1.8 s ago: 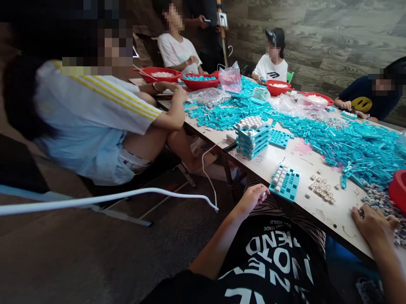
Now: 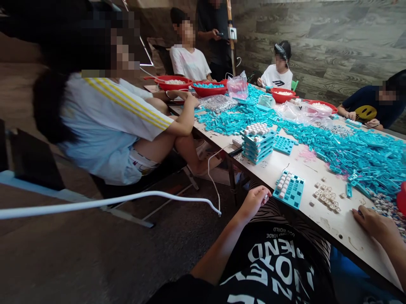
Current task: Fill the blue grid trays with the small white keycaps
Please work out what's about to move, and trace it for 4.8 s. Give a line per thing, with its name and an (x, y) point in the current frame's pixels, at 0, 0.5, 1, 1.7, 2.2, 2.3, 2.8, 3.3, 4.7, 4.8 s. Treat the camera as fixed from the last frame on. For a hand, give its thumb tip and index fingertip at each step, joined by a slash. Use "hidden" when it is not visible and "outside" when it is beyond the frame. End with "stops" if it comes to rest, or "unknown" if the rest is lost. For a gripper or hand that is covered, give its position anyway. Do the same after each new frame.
small bunch of white keycaps: (266, 198) (266, 197) (267, 201) (274, 211) (278, 217) (277, 215) hidden hidden hidden hidden
left hand: (268, 190)/(269, 197) (269, 189)/(269, 197) (271, 191)/(270, 200) (277, 201)/(275, 200) (284, 209)/(287, 217) (284, 201)/(288, 214) (289, 196)/(287, 202) (289, 200)/(287, 206) (291, 215)/(290, 204) (291, 213)/(288, 209)

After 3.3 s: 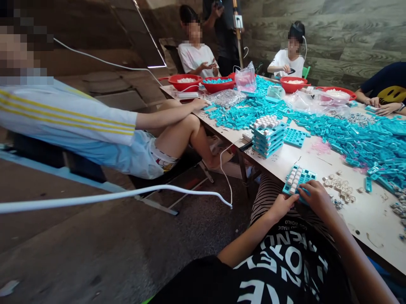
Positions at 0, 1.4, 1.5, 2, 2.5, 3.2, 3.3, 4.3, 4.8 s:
blue grid tray partly filled with white keycaps: (299, 183) (305, 186) (305, 186) (305, 186) (305, 186) (305, 186) (305, 186) (307, 192) (308, 191)
left hand: (301, 194)/(299, 199) (304, 210)/(303, 198) (304, 207)/(300, 203) (303, 205)/(297, 210) (297, 199)/(298, 200) (292, 203)/(303, 189) (292, 203)/(302, 189) (295, 204)/(303, 195) (294, 194)/(288, 200)
right hand: (300, 188)/(298, 189) (295, 216)/(291, 210) (297, 213)/(294, 207) (301, 208)/(298, 204) (308, 191)/(308, 191) (306, 195)/(304, 195) (306, 196)/(304, 196) (305, 196)/(305, 199) (301, 200)/(304, 203)

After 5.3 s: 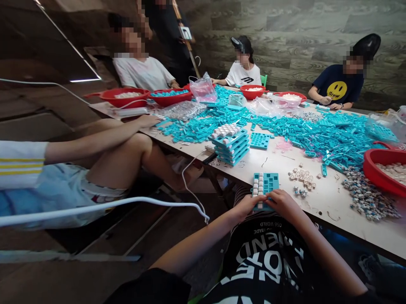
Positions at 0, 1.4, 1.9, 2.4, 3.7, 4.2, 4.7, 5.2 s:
left hand: (266, 195)/(266, 197) (262, 193)/(261, 199) (256, 187)/(251, 196) (257, 192)/(253, 201) unknown
right hand: (265, 200)/(267, 202) (284, 173)/(291, 167) (287, 173)/(290, 172) (293, 190)/(294, 189) (270, 182)/(267, 182) (270, 180)/(268, 182) (273, 180)/(270, 184) (271, 180)/(268, 181)

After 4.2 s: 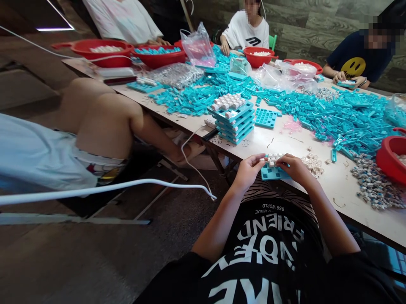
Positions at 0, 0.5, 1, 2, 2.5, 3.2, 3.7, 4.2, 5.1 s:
blue grid tray partly filled with white keycaps: (274, 167) (274, 167) (275, 167) (278, 167) (277, 168) (276, 164) (277, 164) (280, 166) (271, 178)
left hand: (266, 161)/(266, 154) (270, 161)/(267, 152) (271, 161)/(269, 154) (277, 166)/(276, 163) (274, 165)/(274, 161) (285, 178)/(278, 158) (285, 180)/(279, 158) (282, 172)/(280, 161) (269, 180)/(263, 171)
right hand: (279, 164)/(275, 166) (281, 164)/(277, 167) (279, 163)/(276, 164) (283, 160)/(284, 155) (279, 164)/(279, 161) (281, 165)/(276, 166) (280, 166)/(277, 169) (280, 168)/(276, 165) (273, 180)/(267, 177)

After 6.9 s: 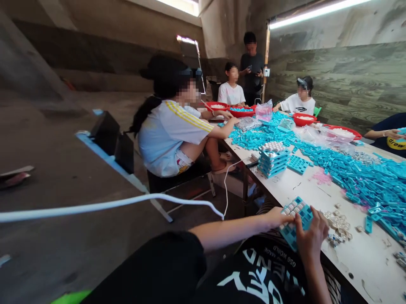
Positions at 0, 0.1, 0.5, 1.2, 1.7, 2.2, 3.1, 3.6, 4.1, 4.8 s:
blue grid tray partly filled with white keycaps: (297, 222) (306, 209) (306, 214) (297, 210) (298, 209) (299, 213) (301, 226) (300, 224) (276, 198) (291, 212)
left hand: (300, 217)/(297, 216) (304, 215)/(300, 211) (296, 224)/(295, 217) (290, 215)/(287, 207) (289, 215)/(289, 214) (294, 226)/(292, 217) (296, 238)/(291, 226) (296, 237)/(292, 226) (273, 197)/(272, 198) (291, 211)/(293, 198)
right hand: (300, 215)/(312, 205) (302, 216)/(328, 205) (298, 225)/(307, 219) (288, 219)/(294, 214) (290, 221)/(295, 218) (292, 224)/(298, 221) (293, 232)/(298, 227) (293, 229)/(298, 226) (405, 280)/(388, 271) (326, 205)/(335, 205)

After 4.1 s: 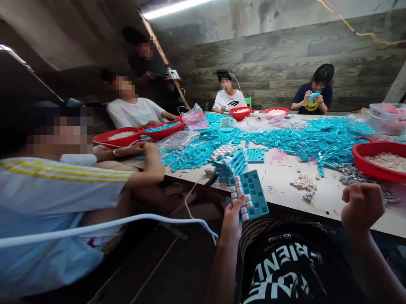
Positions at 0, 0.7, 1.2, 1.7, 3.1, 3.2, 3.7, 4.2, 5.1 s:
blue grid tray partly filled with white keycaps: (249, 195) (267, 197) (265, 190) (264, 191) (269, 191) stops
small bunch of white keycaps: hidden hidden hidden hidden hidden (269, 208) (260, 196) (254, 207) (253, 204)
left hand: (245, 196)/(245, 197) (267, 196)/(264, 185) (260, 187)/(260, 180) (256, 187)/(258, 181) (264, 198)/(276, 191) (266, 199)/(273, 194) (262, 192)/(265, 202) (254, 197)/(257, 209) (264, 198)/(265, 202)
right hand: (347, 191)/(339, 193) (290, 173)/(295, 168) (281, 186)/(286, 183) (283, 183)/(287, 182) (261, 208)/(262, 211) (279, 195)/(274, 199) (303, 196)/(301, 194) (275, 189)/(273, 189) (273, 187)/(272, 191)

